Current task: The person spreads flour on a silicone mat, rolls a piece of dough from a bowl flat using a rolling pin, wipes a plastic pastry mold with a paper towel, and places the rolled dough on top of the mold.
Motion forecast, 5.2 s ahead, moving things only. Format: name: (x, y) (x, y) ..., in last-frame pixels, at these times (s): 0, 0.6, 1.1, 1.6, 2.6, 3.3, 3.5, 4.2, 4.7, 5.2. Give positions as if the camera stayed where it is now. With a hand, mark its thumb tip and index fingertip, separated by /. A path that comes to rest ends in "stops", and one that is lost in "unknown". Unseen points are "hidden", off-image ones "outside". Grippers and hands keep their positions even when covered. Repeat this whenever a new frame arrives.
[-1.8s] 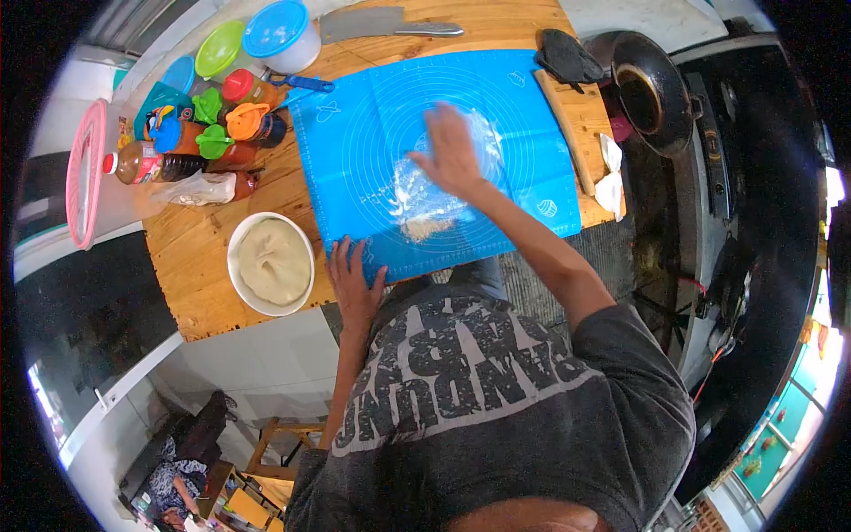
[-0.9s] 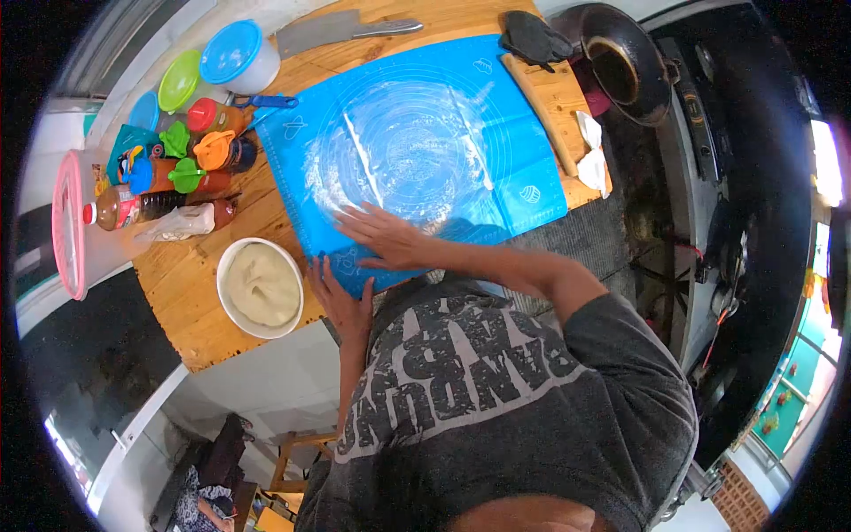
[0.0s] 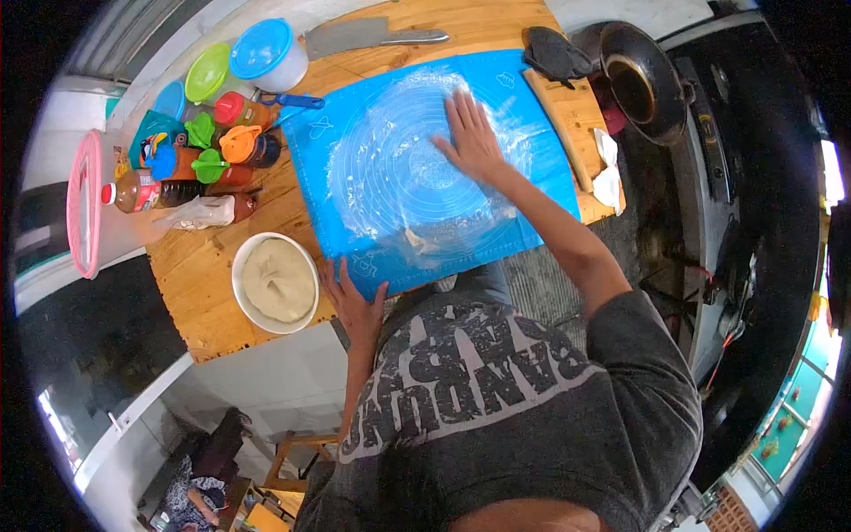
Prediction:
right hand: (429, 140)/(445, 98) (432, 105)/(448, 71) (462, 194)/(478, 156) (396, 271)/(379, 236) (282, 283)/(265, 282) (253, 286)/(242, 286) (276, 275)/(246, 273) (264, 292)/(242, 280) (271, 281)/(260, 274) (279, 293)/(251, 281)

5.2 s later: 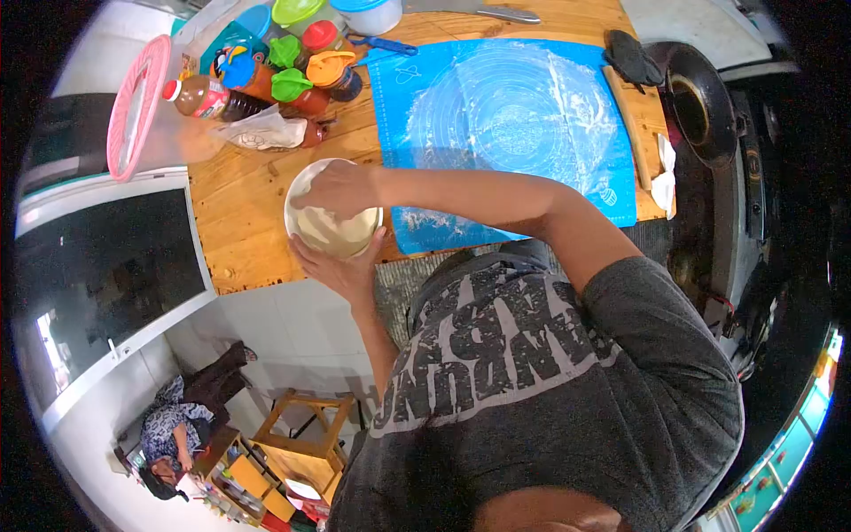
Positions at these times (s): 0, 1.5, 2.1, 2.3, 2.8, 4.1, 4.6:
small piece of dough: hidden (507, 155) (514, 179) (517, 169) (522, 168) (582, 113) (550, 103)
left hand: (381, 229)/(293, 235) (482, 168)/(476, 157) (519, 181)/(515, 158) (515, 175)/(510, 153) (524, 164)/(524, 154) (494, 158)/(488, 145) (480, 178)/(477, 164)
right hand: (338, 223)/(310, 205) (512, 161)/(501, 137) (520, 195)/(519, 167) (527, 193)/(528, 160) (533, 185)/(543, 152) (587, 114)/(586, 97) (545, 114)/(544, 97)

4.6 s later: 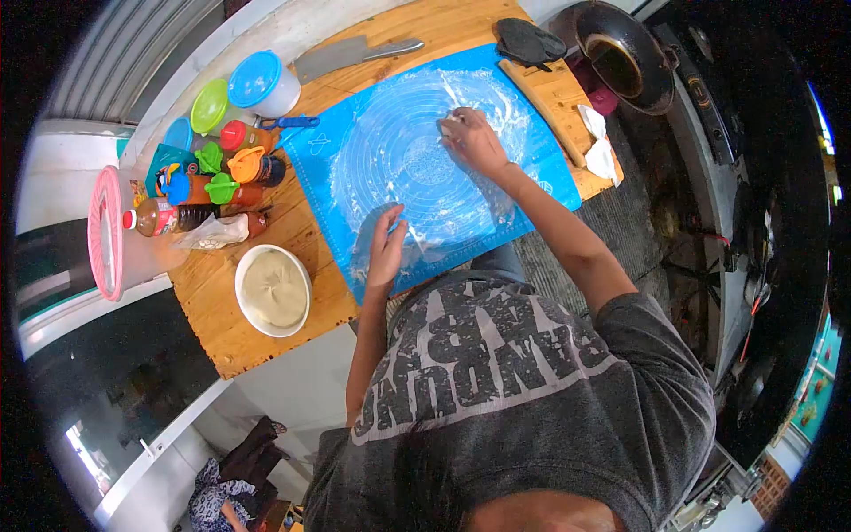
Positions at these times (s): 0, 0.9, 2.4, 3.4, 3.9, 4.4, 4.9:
wooden rolling pin: (545, 110) (545, 110) (545, 110) (545, 110) (548, 109) (441, 171) (445, 180)
small piece of dough: (451, 124) hidden (444, 173) (425, 180) (431, 172) (436, 164) (436, 164)
left hand: (403, 220)/(401, 206) (391, 155)/(410, 133) (439, 179)/(434, 151) (425, 183)/(434, 174) (457, 175)/(455, 145) (411, 155)/(406, 131) (424, 167)/(407, 137)
right hand: (450, 136)/(443, 120) (410, 211)/(407, 149) (448, 172)/(447, 158) (528, 122)/(541, 99) (551, 117)/(553, 104) (457, 169)/(446, 151) (469, 167)/(469, 136)

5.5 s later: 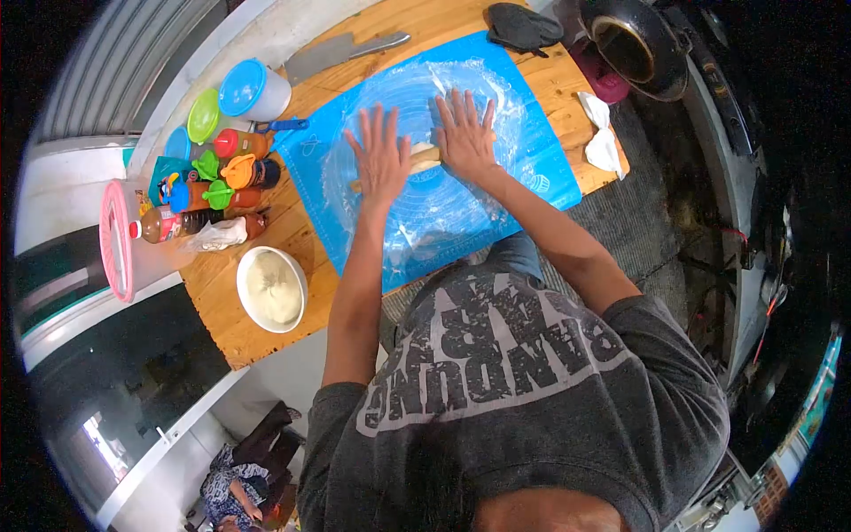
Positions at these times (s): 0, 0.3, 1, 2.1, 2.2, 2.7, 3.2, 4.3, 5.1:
wooden rolling pin: (424, 160) (429, 176) (419, 151) (406, 154) (414, 165) (402, 143) (394, 123) (432, 116) (422, 143)
left hand: (405, 136)/(387, 106) (417, 165)/(395, 133) (452, 219)/(439, 185) (393, 173)/(370, 143) (405, 181)/(384, 151) (385, 152)/(360, 132) (363, 141)/(344, 121) (408, 83)/(401, 53) (403, 143)/(381, 119)
right hand: (440, 128)/(438, 96) (447, 164)/(447, 132) (409, 146)/(410, 111) (438, 152)/(421, 134) (443, 163)/(426, 140) (404, 105)/(399, 76) (424, 117)/(414, 104) (461, 102)/(466, 74) (451, 140)/(434, 128)

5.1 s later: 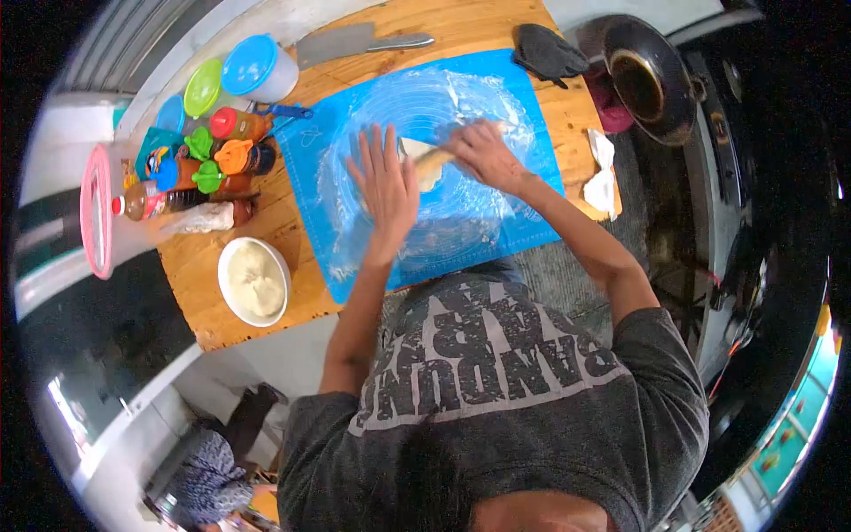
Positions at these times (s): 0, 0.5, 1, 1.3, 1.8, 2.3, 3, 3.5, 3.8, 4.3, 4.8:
wooden rolling pin: (431, 161) (430, 168) (404, 157) (388, 145) (379, 141) (369, 123) (412, 179) (435, 206) (440, 224) (440, 238) (426, 194)
small piece of dough: (422, 164) (422, 164) (422, 164) (422, 164) (422, 164) (405, 149) (423, 180) stops
left hand: (411, 158)/(393, 128) (406, 175)/(378, 155) (372, 156)/(337, 142) (330, 136)/(304, 124) (364, 154)/(351, 145) (408, 185)/(406, 172) (372, 162)/(361, 137) (401, 206)/(378, 178) (417, 242)/(394, 213) (405, 259)/(404, 234) (391, 181)/(407, 163)
right hand: (458, 160)/(444, 145) (459, 160)/(438, 139) (408, 122)/(390, 95) (373, 107)/(358, 79) (383, 112)/(367, 97) (401, 112)/(386, 99) (447, 179)/(436, 159) (464, 200)/(473, 166) (471, 237)/(483, 201) (484, 243)/(481, 219) (462, 233)/(461, 202)

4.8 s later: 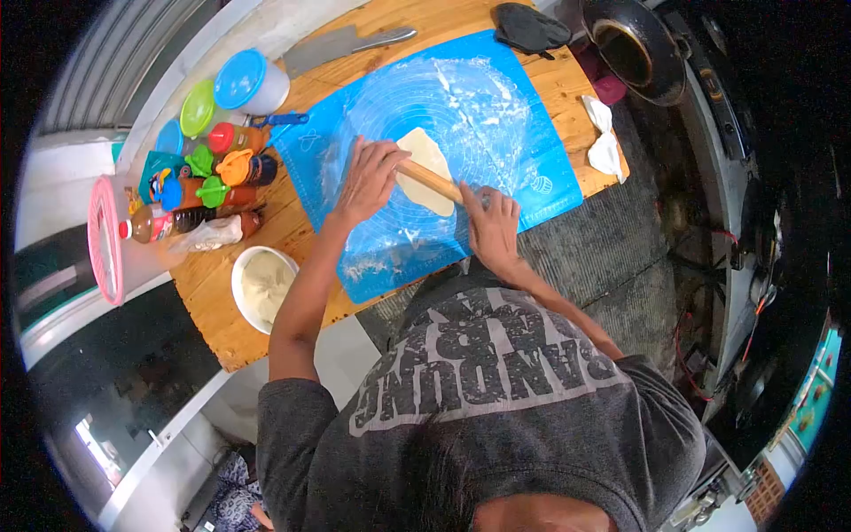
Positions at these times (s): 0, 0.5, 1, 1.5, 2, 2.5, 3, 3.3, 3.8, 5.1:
wooden rolling pin: (429, 180) (478, 176) (474, 128) (433, 167) (447, 148) (461, 123) (407, 148) (424, 105) (518, 52) (543, 48)
left hand: (394, 172)/(407, 152) (479, 123)/(494, 95) (444, 110)/(459, 81) (411, 158)/(415, 125) (440, 116)/(450, 86) (477, 78)/(479, 47) (390, 151)/(374, 125) (416, 168)/(382, 154) (419, 142)/(405, 139) (423, 133)/(413, 135)
right hand: (472, 215)/(465, 183) (513, 187)/(528, 157) (494, 179)/(500, 147) (456, 190)/(445, 161) (476, 155)/(476, 123) (483, 145)/(486, 124) (433, 133)/(414, 124) (461, 91)/(442, 80) (562, 69)/(552, 51) (579, 72)/(573, 58)

